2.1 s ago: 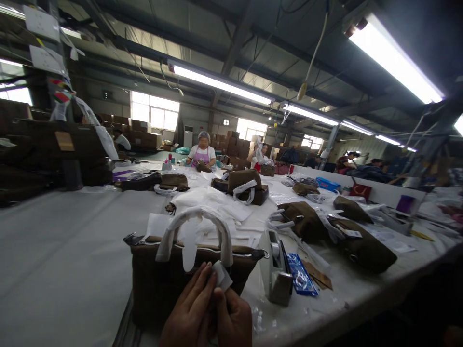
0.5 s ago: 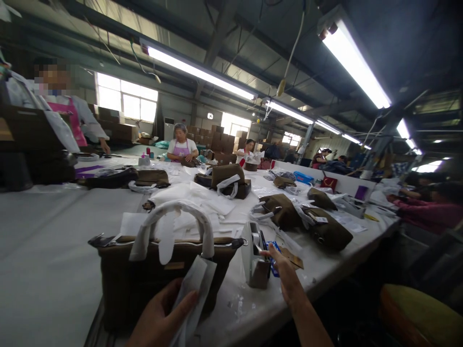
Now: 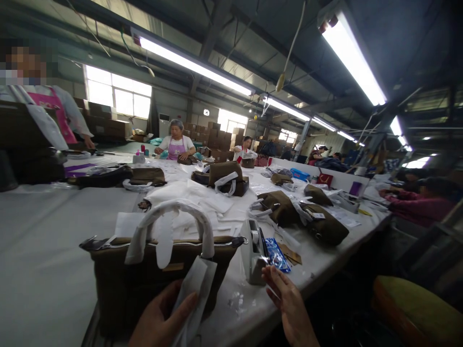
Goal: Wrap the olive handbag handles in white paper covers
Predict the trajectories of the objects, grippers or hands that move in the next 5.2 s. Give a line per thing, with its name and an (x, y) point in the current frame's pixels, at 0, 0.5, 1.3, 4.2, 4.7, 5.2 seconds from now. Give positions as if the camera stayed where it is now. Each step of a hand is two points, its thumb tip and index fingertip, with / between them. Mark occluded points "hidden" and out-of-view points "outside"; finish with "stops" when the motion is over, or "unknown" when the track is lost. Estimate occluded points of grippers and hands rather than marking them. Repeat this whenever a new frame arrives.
white paper cover sleeve: (193, 297) (192, 297) (192, 300) hidden (182, 307) (183, 308)
right hand: (271, 268)/(266, 268) (241, 290)/(237, 295) (210, 265)/(214, 283) (261, 272)/(262, 272) (191, 320)/(186, 341) (180, 318)/(185, 345)

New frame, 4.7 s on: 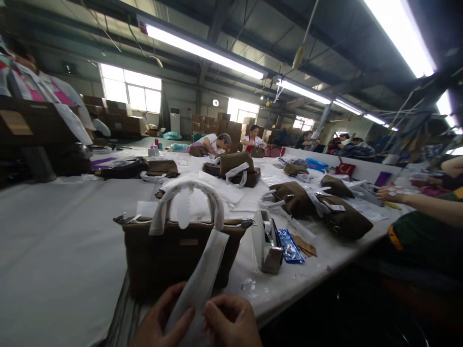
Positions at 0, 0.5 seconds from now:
right hand: (207, 299)/(203, 316) (197, 296)/(202, 319)

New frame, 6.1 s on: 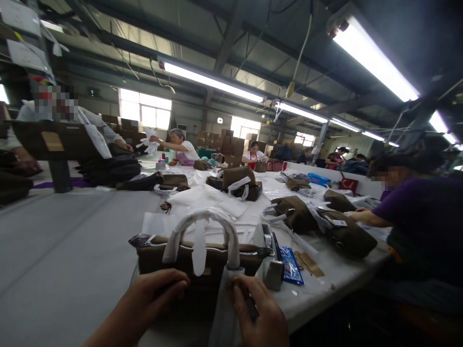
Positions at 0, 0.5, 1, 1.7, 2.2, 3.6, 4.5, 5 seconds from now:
white paper cover sleeve: (226, 308) (256, 286) stops
left hand: (188, 285)/(188, 291) (181, 284)/(188, 283) (175, 264)/(195, 251) (171, 263)/(178, 262) (172, 273)/(188, 263) (198, 280)/(207, 277) (202, 284)/(209, 283) (202, 285)/(209, 288)
right hand: (238, 289)/(234, 278) (205, 293)/(201, 303) (209, 259)/(204, 265) (207, 286)/(200, 262) (210, 281)/(201, 276) (217, 280)/(212, 281) (216, 276)/(211, 274) (213, 280)/(212, 281)

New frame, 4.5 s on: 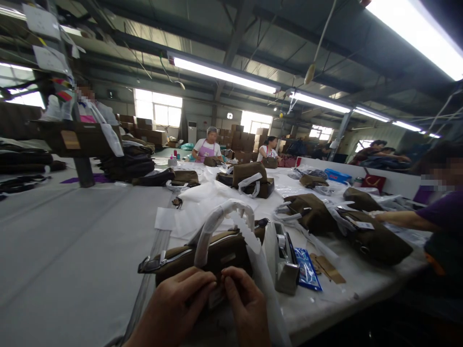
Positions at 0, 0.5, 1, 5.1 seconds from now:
olive handbag with white-wrapped handles: (184, 178) (184, 178) (184, 178) (177, 166)
right hand: (225, 278)/(221, 276) (222, 282)/(222, 283) (220, 285)/(220, 287) (193, 126)/(194, 131)

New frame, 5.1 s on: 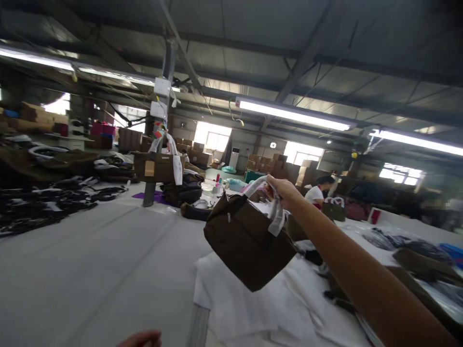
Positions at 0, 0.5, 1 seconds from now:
right hand: (265, 176)/(266, 182) outside outside

